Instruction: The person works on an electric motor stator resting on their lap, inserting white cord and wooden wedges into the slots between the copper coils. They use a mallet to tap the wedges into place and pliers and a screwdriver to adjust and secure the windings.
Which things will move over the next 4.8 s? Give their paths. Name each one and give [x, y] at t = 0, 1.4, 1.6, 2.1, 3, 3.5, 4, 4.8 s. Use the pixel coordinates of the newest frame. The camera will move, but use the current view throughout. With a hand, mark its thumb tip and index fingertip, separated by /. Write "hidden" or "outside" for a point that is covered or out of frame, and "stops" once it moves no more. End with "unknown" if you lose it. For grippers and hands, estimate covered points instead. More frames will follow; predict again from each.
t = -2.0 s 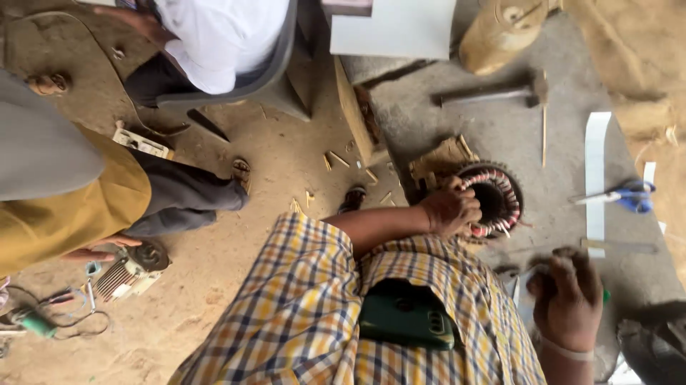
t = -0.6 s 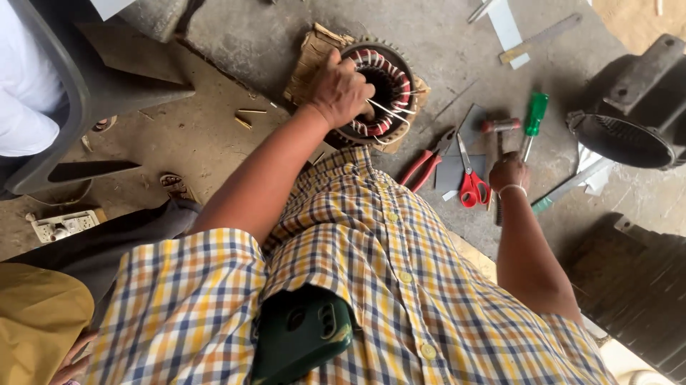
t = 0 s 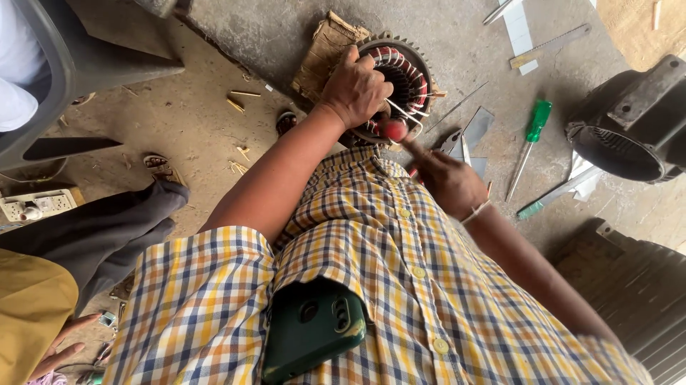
red-faced mallet with black grip: [413, 151] [415, 116] [414, 115] [410, 114] [482, 148] [490, 175] stops
white lacing cord: [401, 110] [386, 141] [386, 140] [384, 139] [396, 139] [398, 140] [405, 132] [401, 138]
left hand: [384, 90]/[375, 97] [375, 175]/[378, 164] [372, 167]/[381, 162] [369, 162]/[372, 165] [383, 147]/[380, 147] [384, 165]/[380, 171] [406, 129]/[398, 135] [391, 130]/[411, 126]
right hand: [416, 168]/[408, 145] [414, 131]/[404, 103] [413, 128]/[398, 104] [417, 127]/[402, 103] [468, 158]/[479, 133] [429, 143]/[420, 132] [399, 157]/[393, 147] [396, 164]/[392, 155]

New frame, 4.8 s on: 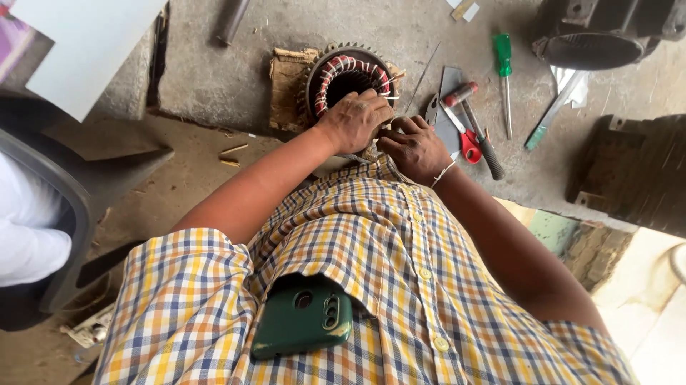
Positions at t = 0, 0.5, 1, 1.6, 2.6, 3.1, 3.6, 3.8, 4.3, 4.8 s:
motor stator with copper windings: [350, 90] [350, 98] [350, 99] [351, 81] [349, 83] [353, 83] [354, 90] [362, 74] [351, 81] [344, 83]
white lacing cord: [384, 127] [362, 111] [367, 86] hidden [356, 140] [363, 147] [357, 67] [374, 86] [409, 124] [374, 95]
left hand: [372, 124]/[388, 113] [349, 82]/[369, 65] [372, 63]/[370, 52] [433, 137]/[476, 153] [373, 121]/[366, 114] [377, 122]/[384, 121] [350, 37]/[356, 19] [399, 107]/[423, 96] [391, 120]/[392, 117] [361, 105]/[360, 104]
right hand: [389, 152]/[382, 145] [382, 149]/[375, 137] [374, 160]/[374, 151] [377, 135]/[382, 121] [379, 143]/[370, 127] [387, 151]/[374, 136] [381, 149]/[372, 120] [374, 126]/[382, 111] [409, 116]/[405, 116] [464, 127]/[471, 122]

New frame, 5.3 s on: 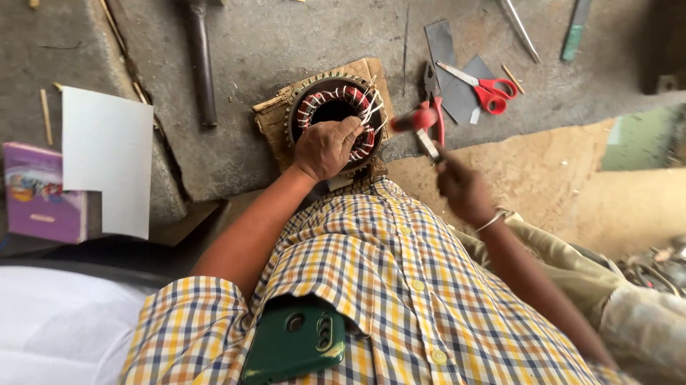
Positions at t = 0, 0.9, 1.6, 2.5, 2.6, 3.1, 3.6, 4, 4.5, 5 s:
red-faced mallet with black grip: [432, 152] [493, 145] [413, 133] [410, 117] [409, 122] [432, 144] [421, 156] [471, 119] [483, 87] [483, 87]
white lacing cord: [367, 113] [405, 113] [402, 129] [411, 125] [414, 126] [410, 130] [383, 133] [385, 121] [399, 126] [415, 132]
left hand: [360, 130]/[358, 127] [405, 144]/[413, 149] [428, 164]/[432, 153] [428, 160]/[430, 150] [427, 159]/[429, 149] [420, 161]/[419, 157] [411, 160]/[411, 158] [407, 160]/[421, 155] [440, 145]/[451, 145] [391, 97]/[388, 92]
right hand: [442, 167]/[439, 151] [480, 167]/[487, 143] [415, 130]/[380, 120] [410, 120]/[382, 111] [412, 122]/[383, 116] [436, 155]/[424, 135] [425, 170]/[425, 146] [463, 130]/[473, 104] [393, 110]/[391, 98] [388, 133]/[373, 128]

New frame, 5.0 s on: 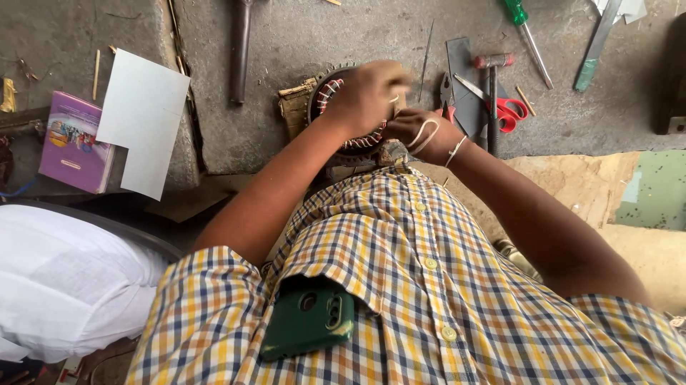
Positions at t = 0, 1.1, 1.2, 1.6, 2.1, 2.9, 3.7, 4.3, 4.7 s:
white lacing cord: [422, 135] [416, 119] [423, 117] [423, 116] [422, 143] [405, 149] [394, 125] [386, 107] [385, 105]
left hand: [404, 98]/[401, 94] [377, 123]/[375, 114] [376, 123]/[375, 113] [373, 122]/[369, 114] [376, 119]/[377, 113] [379, 117]/[380, 107] [466, 84]/[512, 65] [378, 113]/[377, 108] [380, 114]/[375, 109]
right hand: [397, 135]/[385, 130] [381, 116]/[379, 117] [381, 115]/[378, 115] [385, 114]/[383, 115] [396, 133]/[386, 131] [398, 135]/[379, 124] [389, 116]/[381, 108] [392, 125]/[386, 115] [394, 127]/[382, 117]

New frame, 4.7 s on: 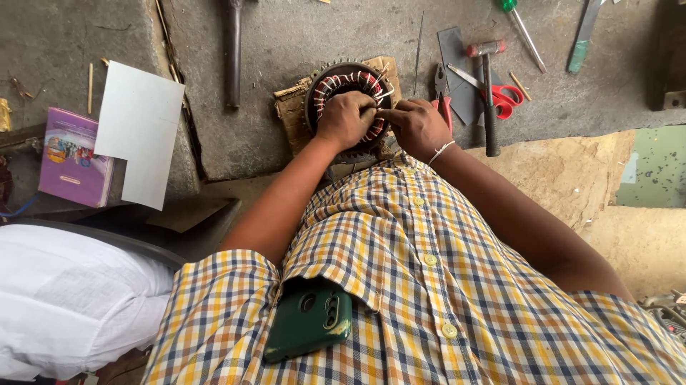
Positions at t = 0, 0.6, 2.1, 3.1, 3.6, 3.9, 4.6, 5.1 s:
red-faced mallet with black grip: [488, 93] [488, 93] [488, 93] [490, 90] [444, 139] [427, 137] [407, 86] [399, 91]
motor stator with copper windings: [348, 105] [350, 105] [361, 111] [356, 109] [351, 108] stops
white lacing cord: [381, 101] [383, 101] [367, 105] [381, 90] [381, 92] [379, 95] [406, 104] [406, 99]
left hand: [376, 110]/[371, 106] [376, 111]/[374, 106] [358, 95]/[355, 67] [366, 102]/[366, 95] [366, 107]/[368, 90] [370, 104]/[373, 89] [455, 109]/[466, 97] [448, 107]/[464, 92]
right hand: [391, 122]/[379, 113] [395, 122]/[378, 113] [393, 116]/[388, 98] [485, 93]/[498, 89] [451, 149]/[449, 129] [424, 149]/[420, 123] [424, 92]/[393, 86] [410, 91]/[381, 96]

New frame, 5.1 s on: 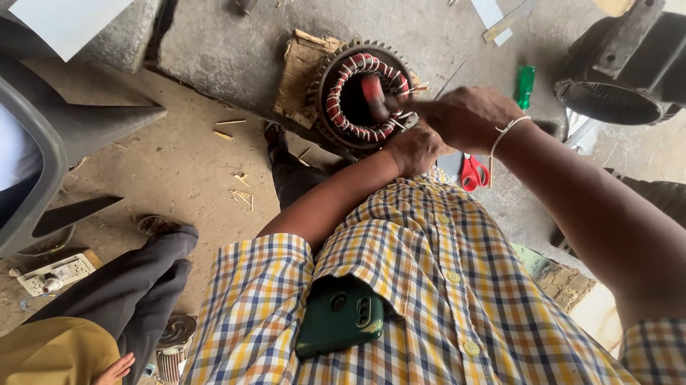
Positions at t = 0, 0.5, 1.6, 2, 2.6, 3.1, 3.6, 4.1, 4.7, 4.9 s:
red-faced mallet with black grip: [420, 109] [436, 126] [498, 146] stops
white lacing cord: [405, 121] [400, 127] [375, 99] [372, 101] [384, 151] [392, 186] [393, 181] [377, 158] [369, 137] [368, 140]
left hand: [435, 152]/[454, 148] [438, 153]/[440, 148] [339, 89]/[346, 78] [362, 73]/[367, 73] [416, 154]/[408, 161] [354, 113]/[359, 128] [369, 116]/[379, 119] [358, 122]/[346, 131] [360, 123]/[352, 129] [359, 128]/[350, 131]
right hand: [427, 116]/[398, 103] [438, 140]/[421, 116] [367, 73]/[359, 29] [379, 96]/[391, 62] [368, 146]/[368, 126] [360, 162]/[362, 150] [364, 159]/[364, 151] [369, 168]/[360, 154] [369, 112]/[373, 122] [362, 113]/[366, 121]

